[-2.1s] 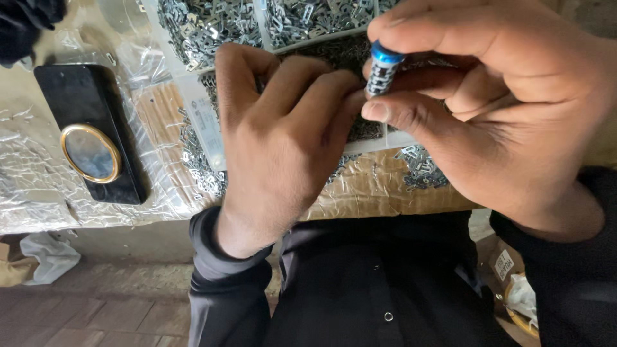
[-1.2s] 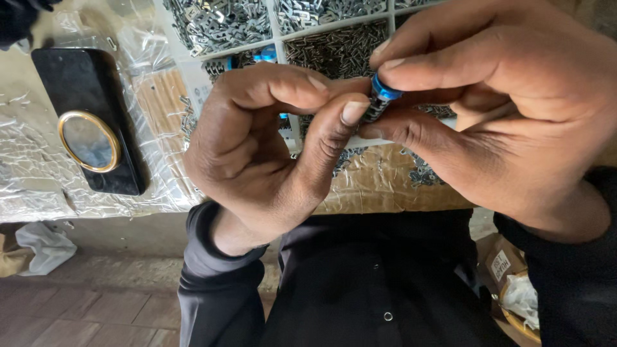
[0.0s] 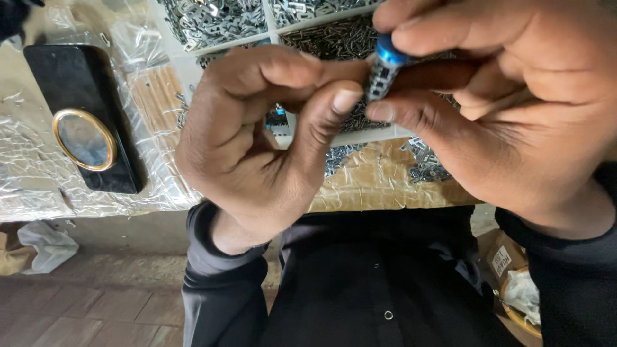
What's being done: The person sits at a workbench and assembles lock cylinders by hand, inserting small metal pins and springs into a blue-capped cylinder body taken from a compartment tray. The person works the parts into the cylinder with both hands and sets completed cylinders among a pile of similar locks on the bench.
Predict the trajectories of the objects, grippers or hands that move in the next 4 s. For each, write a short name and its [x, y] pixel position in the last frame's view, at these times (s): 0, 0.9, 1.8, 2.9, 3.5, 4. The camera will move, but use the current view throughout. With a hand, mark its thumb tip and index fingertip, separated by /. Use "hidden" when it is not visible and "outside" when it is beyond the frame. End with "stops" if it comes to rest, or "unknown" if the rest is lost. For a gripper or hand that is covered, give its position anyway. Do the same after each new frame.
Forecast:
blue-capped lock cylinder: [385, 67] [392, 51] [382, 93] [388, 82] [395, 45] [383, 68]
left hand: [345, 83]/[307, 66] [345, 69]/[340, 58] [346, 102]/[293, 85] [346, 105]/[320, 99] [353, 72]/[330, 51] [354, 69]/[321, 57]
right hand: [396, 96]/[413, 27] [396, 91]/[420, 25] [384, 111]/[413, 66] [389, 104]/[410, 52] [401, 84]/[423, 44] [390, 86]/[408, 44]

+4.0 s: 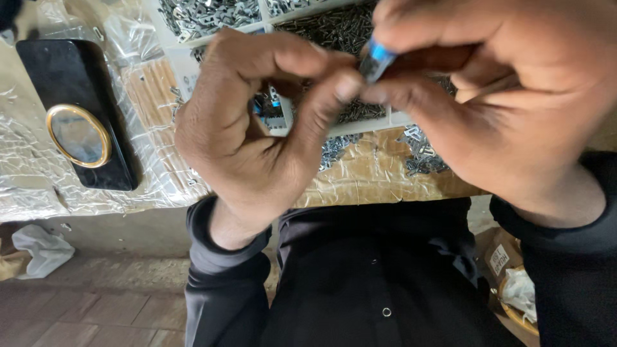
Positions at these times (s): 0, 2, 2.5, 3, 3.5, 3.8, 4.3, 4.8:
blue-capped lock cylinder: [377, 59] [416, 228] [609, 193] [549, 200] [424, 243] [414, 244] [400, 238] [376, 232]
two black-headed keys on a ring: hidden hidden [519, 162] [492, 174] stops
left hand: [348, 60]/[314, 46] [385, 181]/[420, 166] [431, 186]/[457, 177] [346, 200]/[347, 191] [374, 197]/[375, 162] [389, 194]/[396, 154] [350, 197]/[350, 194] [353, 243]/[360, 237]
right hand: [385, 77]/[402, 34] [412, 243]/[430, 221] [536, 202]/outside [501, 210]/[556, 152] [421, 261]/[433, 234] [414, 264]/[425, 238] [396, 258]/[407, 225] [377, 245]/[377, 215]

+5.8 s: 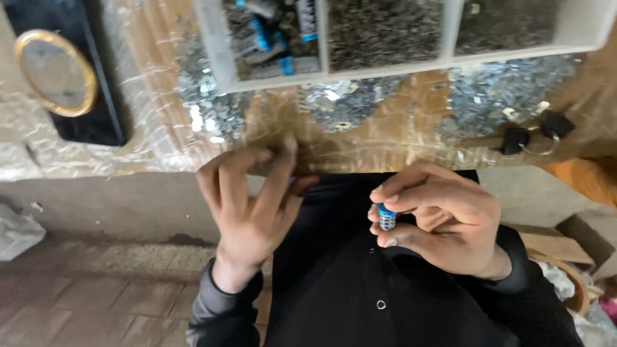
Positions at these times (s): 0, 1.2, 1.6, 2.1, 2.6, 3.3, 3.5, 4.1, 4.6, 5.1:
blue-capped lock cylinder: [387, 216] [445, 221] [412, 210] [348, 244] [394, 208] [375, 207] [382, 224] [406, 201] [368, 212] [354, 206]
left hand: [308, 179]/[290, 154] [375, 182]/[385, 172] [395, 216]/[400, 217] [339, 236]/[334, 215] [336, 194]/[328, 194] [355, 224]/[365, 224] [374, 219]/[370, 191] [305, 159]/[311, 156] [356, 225]/[361, 222] [338, 223]/[337, 219]
right hand: [390, 239]/[390, 205] [437, 238]/[453, 204] [414, 225]/[420, 190] [355, 244]/[347, 219] [393, 224]/[395, 186] [381, 228]/[378, 199] [384, 245]/[386, 211] [406, 222]/[415, 176] [377, 226]/[371, 190] [360, 225]/[357, 191]

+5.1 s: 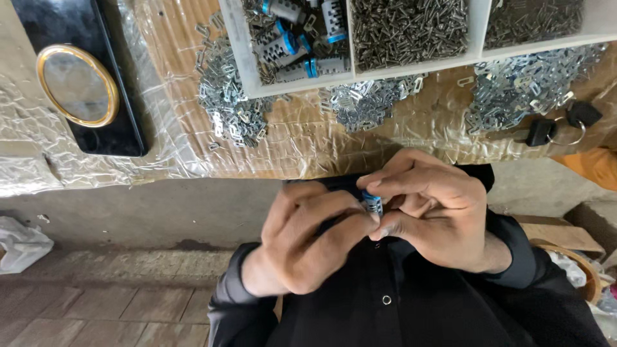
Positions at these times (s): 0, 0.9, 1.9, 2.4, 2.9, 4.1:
blue-capped lock cylinder: [372, 203] [413, 210] [392, 203] [591, 189] [361, 227] outside
two black-headed keys on a ring: [565, 129] [565, 129] [565, 129] [568, 126] [304, 234] hidden
left hand: [358, 222]/[359, 217] [297, 147]/[288, 139] [381, 218]/[391, 211] [506, 147]/[546, 123] [345, 236]/[321, 217] [379, 36]/outside
right hand: [379, 223]/[375, 188] [416, 233]/[416, 190] [396, 222]/[395, 188] [583, 199]/[587, 185] [376, 222]/[372, 204] outside

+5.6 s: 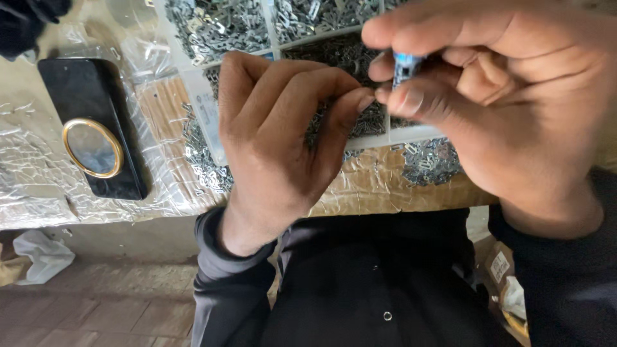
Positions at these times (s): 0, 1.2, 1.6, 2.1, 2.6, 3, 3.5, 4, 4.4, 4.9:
blue-capped lock cylinder: [405, 67] [395, 74] [389, 67] [394, 65] [378, 86] [387, 70] [382, 80] [376, 95] [381, 88] [377, 92]
left hand: [358, 88]/[348, 80] [353, 88]/[348, 67] [350, 87]/[340, 83] [352, 83]/[342, 75] [348, 104]/[330, 91] [358, 81]/[349, 70] [349, 99]/[333, 91] [352, 113]/[331, 104] [351, 108]/[338, 105] [346, 112]/[334, 114]
right hand: [395, 86]/[403, 37] [410, 82]/[406, 44] [390, 100]/[402, 37] [388, 98]/[410, 32] [377, 106]/[393, 55] [391, 109]/[416, 45] [385, 109]/[404, 48] [386, 117]/[400, 81] [383, 105]/[402, 70] [373, 107]/[392, 66]

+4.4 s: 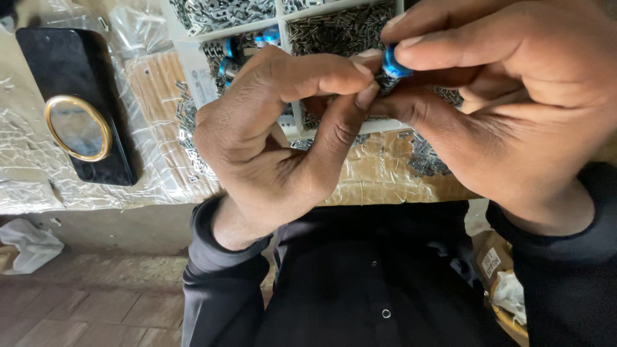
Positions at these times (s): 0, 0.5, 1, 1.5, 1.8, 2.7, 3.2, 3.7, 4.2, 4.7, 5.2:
blue-capped lock cylinder: [392, 68] [388, 73] [383, 74] [380, 78] [367, 80] [390, 71] [385, 71] [393, 88] [389, 92] [403, 40] [394, 65]
left hand: [359, 89]/[346, 84] [354, 94]/[341, 95] [354, 90]/[332, 87] [352, 90]/[317, 90] [358, 77]/[311, 56] [350, 87]/[313, 77] [343, 82]/[306, 74] [350, 91]/[317, 86] [358, 101]/[315, 96] [357, 51]/[353, 40] [356, 80]/[341, 73]
right hand: [392, 88]/[417, 48] [383, 90]/[407, 43] [386, 83]/[400, 43] [388, 85]/[398, 66] [386, 74]/[383, 59] [400, 88]/[420, 38] [386, 88]/[405, 43] [384, 109]/[421, 60] [371, 109]/[391, 72] [403, 78]/[425, 36] [396, 87]/[413, 41]

